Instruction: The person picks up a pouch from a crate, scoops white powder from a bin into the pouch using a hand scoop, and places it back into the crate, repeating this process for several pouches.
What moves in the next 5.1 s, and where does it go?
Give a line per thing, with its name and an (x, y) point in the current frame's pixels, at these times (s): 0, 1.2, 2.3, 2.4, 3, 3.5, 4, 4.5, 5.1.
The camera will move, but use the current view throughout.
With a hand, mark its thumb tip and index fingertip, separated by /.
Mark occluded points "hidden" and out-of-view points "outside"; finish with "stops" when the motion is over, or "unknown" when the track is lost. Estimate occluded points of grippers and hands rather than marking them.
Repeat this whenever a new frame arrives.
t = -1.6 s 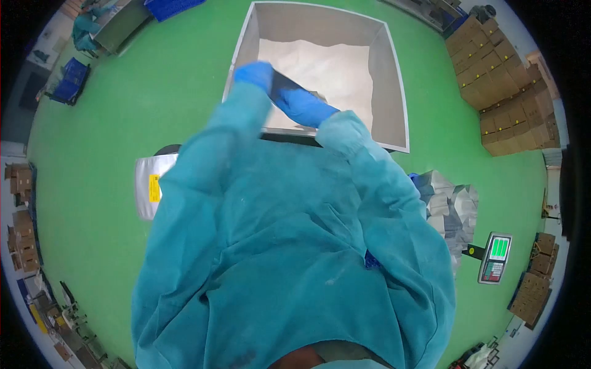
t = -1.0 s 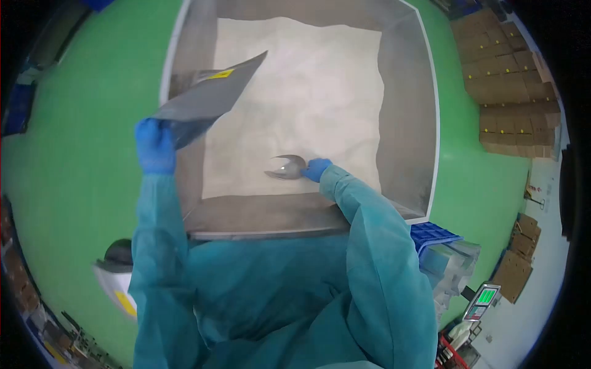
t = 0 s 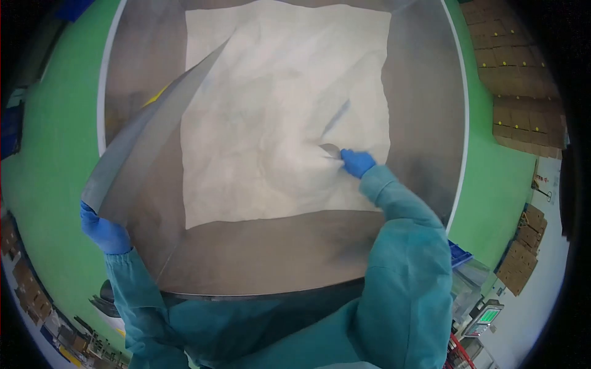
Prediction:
silver foil pouch with yellow label: (148, 134) (145, 144) (140, 150) (143, 149) (142, 154) (159, 168) (243, 157) (209, 155) (214, 144)
metal hand scoop: (330, 151) (260, 133) (222, 107) (221, 137) (331, 164) (305, 186) (290, 143) (323, 107) (276, 179)
left hand: (99, 198)/(94, 183) (109, 191)/(104, 182) (106, 190)/(100, 180) (109, 190)/(104, 180) (113, 184)/(108, 172) (134, 194)/(127, 177) (222, 156)/(222, 140) (194, 165)/(192, 147) (199, 163)/(196, 137)
right hand: (345, 158)/(346, 154) (293, 136)/(290, 131) (232, 114)/(235, 110) (237, 147)/(237, 142) (336, 171)/(335, 160) (314, 191)/(314, 184) (344, 146)/(351, 135) (340, 113)/(347, 101) (298, 177)/(300, 169)

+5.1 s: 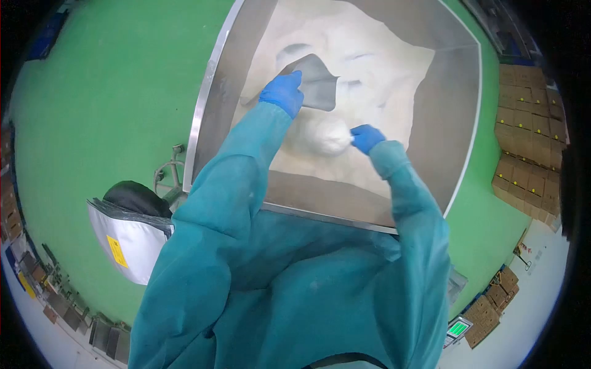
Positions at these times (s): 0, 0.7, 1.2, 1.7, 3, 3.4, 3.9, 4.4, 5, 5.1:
silver foil pouch with yellow label: (312, 83) (304, 80) (305, 79) (298, 65) (300, 72) (296, 76) (315, 108) (311, 238) outside outside
metal hand scoop: (328, 137) (371, 83) (292, 139) (344, 72) (330, 66) (326, 132) (328, 141) stops
left hand: (296, 91)/(298, 73) (284, 85)/(284, 71) (289, 87)/(290, 70) (291, 79)/(290, 62) (285, 77)/(284, 59) (280, 84)/(283, 72) (269, 136)/(271, 135) (319, 228)/(327, 227) (321, 272)/(334, 249) (322, 270)/(334, 247)
right hand: (350, 138)/(350, 134) (384, 95)/(390, 94) (300, 139)/(300, 132) (383, 75)/(388, 68) (365, 69)/(381, 73) (349, 120)/(356, 113) (351, 140)/(353, 137) (329, 246)/(333, 233) outside outside

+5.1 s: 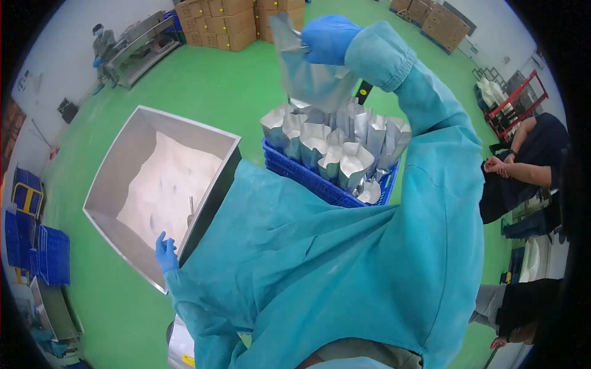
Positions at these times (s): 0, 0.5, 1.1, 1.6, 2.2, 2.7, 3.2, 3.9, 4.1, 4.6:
silver foil pouch with yellow label: (314, 72) (340, 117) (342, 124) stops
silver foil pouch with yellow label: (182, 346) (182, 346) (182, 346) (182, 346) (199, 342) (195, 346) (185, 351) (172, 266) (163, 247) (157, 231)
left hand: (170, 240)/(164, 233) (177, 245)/(170, 239) (199, 191)/(214, 177) (205, 329)/(200, 336) (200, 332)/(205, 335) (201, 336)/(201, 334) (188, 338)/(192, 340) (188, 254)/(184, 256) (212, 237)/(210, 236) (175, 247)/(174, 244)
right hand: (310, 55)/(315, 47) (338, 122)/(341, 119) (215, 204)/(206, 178) (222, 217)/(220, 210) (346, 126)/(347, 129) (336, 103)/(337, 107) (177, 174)/(179, 179) (207, 263)/(203, 262) (218, 248)/(216, 247) (182, 239)/(179, 238)

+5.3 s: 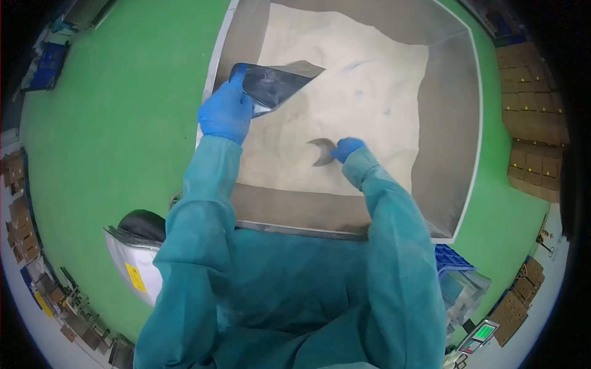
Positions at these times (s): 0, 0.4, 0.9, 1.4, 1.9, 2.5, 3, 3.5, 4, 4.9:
metal hand scoop: (322, 151) (326, 101) (299, 150) (318, 100) (366, 127) (323, 174) (331, 109) (359, 102) hidden hidden
silver foil pouch with yellow label: (272, 86) (277, 92) (281, 103) (291, 113) (279, 102) (293, 106) (291, 103) (288, 101) (289, 98) (279, 86)
left hand: (242, 98)/(241, 73) (252, 104)/(253, 82) (260, 110)/(261, 100) (278, 112)/(276, 106) (272, 109)/(269, 104) (284, 115)/(282, 105) (287, 113)/(284, 105) (279, 107)/(276, 101) (281, 109)/(276, 96) (277, 100)/(273, 92)
right hand: (335, 148)/(344, 146) (334, 110)/(337, 107) (315, 154)/(317, 146) (355, 102)/(361, 92) (385, 134)/(388, 129) (338, 176)/(340, 173) (369, 109)/(375, 103) (365, 107)/(371, 101) (291, 153)/(292, 150) (283, 102)/(283, 89)

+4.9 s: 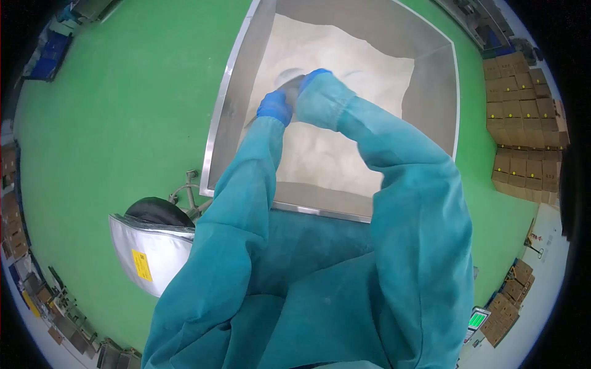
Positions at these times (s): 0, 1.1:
silver foil pouch with yellow label: (291, 91) (301, 107)
right hand: (305, 102)/(304, 92) (344, 101)/(352, 99)

